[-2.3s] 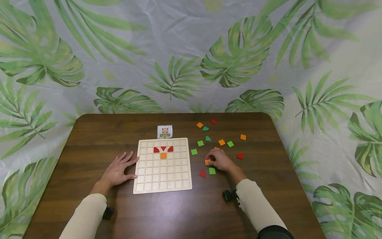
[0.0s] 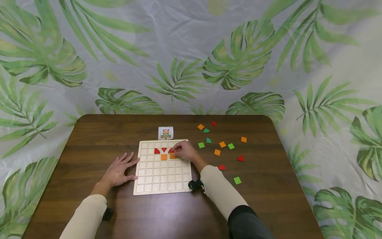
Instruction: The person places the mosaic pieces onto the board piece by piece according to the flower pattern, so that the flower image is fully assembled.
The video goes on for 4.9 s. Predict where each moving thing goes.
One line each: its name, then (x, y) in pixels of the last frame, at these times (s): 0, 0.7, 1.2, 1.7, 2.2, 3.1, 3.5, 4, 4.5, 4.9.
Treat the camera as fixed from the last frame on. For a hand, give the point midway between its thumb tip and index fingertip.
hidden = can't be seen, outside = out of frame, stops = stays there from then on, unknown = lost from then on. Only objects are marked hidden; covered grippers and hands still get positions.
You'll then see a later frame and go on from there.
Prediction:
orange square tile: (217, 152) (217, 152) (217, 152) (217, 152) (217, 152) (217, 153) (217, 152) (217, 151) (209, 152) (196, 150)
right hand: (175, 153) (174, 154) (179, 153) (206, 147) (219, 150) (219, 152) (219, 152) (219, 151) (211, 151) (199, 149)

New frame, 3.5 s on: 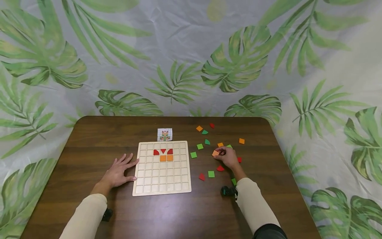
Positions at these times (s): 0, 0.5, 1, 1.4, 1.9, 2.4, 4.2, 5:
orange square tile: (215, 153) (215, 153) (207, 153) (195, 151) (177, 151) (163, 154) (156, 159) (156, 159)
right hand: (217, 153) (217, 152) (210, 152) (198, 150) (180, 149) (166, 152) (163, 156) (216, 143)

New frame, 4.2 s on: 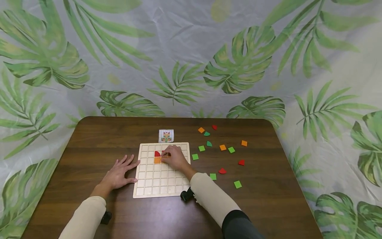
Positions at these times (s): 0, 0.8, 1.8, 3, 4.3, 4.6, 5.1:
orange square tile: (223, 147) hidden (223, 146) (213, 150) (170, 161) (168, 163) (166, 165)
right hand: (164, 158) (218, 144) (225, 147) (216, 149) (174, 159) (172, 161) (170, 162)

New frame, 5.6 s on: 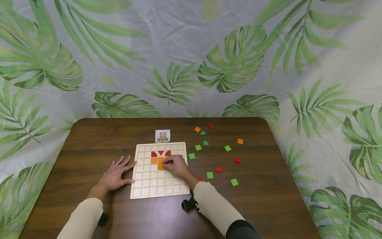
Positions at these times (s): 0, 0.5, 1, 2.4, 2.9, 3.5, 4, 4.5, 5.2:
teal quarter-circle tile: (205, 143) (205, 143) (205, 143) (205, 143) (206, 144) (209, 144) (208, 144) (197, 149) (180, 158)
right hand: (165, 164) (164, 165) (164, 165) (206, 142) (207, 144) (207, 145) (208, 144) (199, 147) (183, 156)

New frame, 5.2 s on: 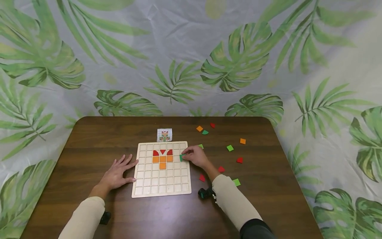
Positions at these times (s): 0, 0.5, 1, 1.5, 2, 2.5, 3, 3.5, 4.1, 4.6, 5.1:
teal quarter-circle tile: (182, 157) (174, 161) (170, 164) stops
right hand: (185, 155) (177, 158) (173, 161) (173, 163) (172, 164) (172, 164) (171, 164) (171, 165) (186, 151) (205, 134) (206, 131)

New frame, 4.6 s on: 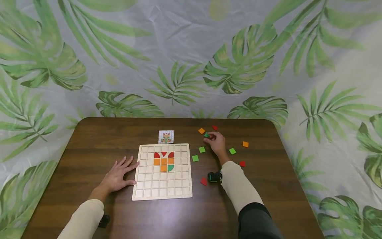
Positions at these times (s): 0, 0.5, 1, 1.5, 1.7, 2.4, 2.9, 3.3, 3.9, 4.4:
teal quarter-circle tile: (207, 135) (207, 135) (208, 136) (208, 138) (206, 141) (188, 149) (175, 157) (167, 162) (160, 165) (157, 167)
right hand: (207, 136) (208, 133) (209, 135) (208, 138) (205, 140) (190, 147) (178, 155) (170, 160) (163, 164) (160, 166)

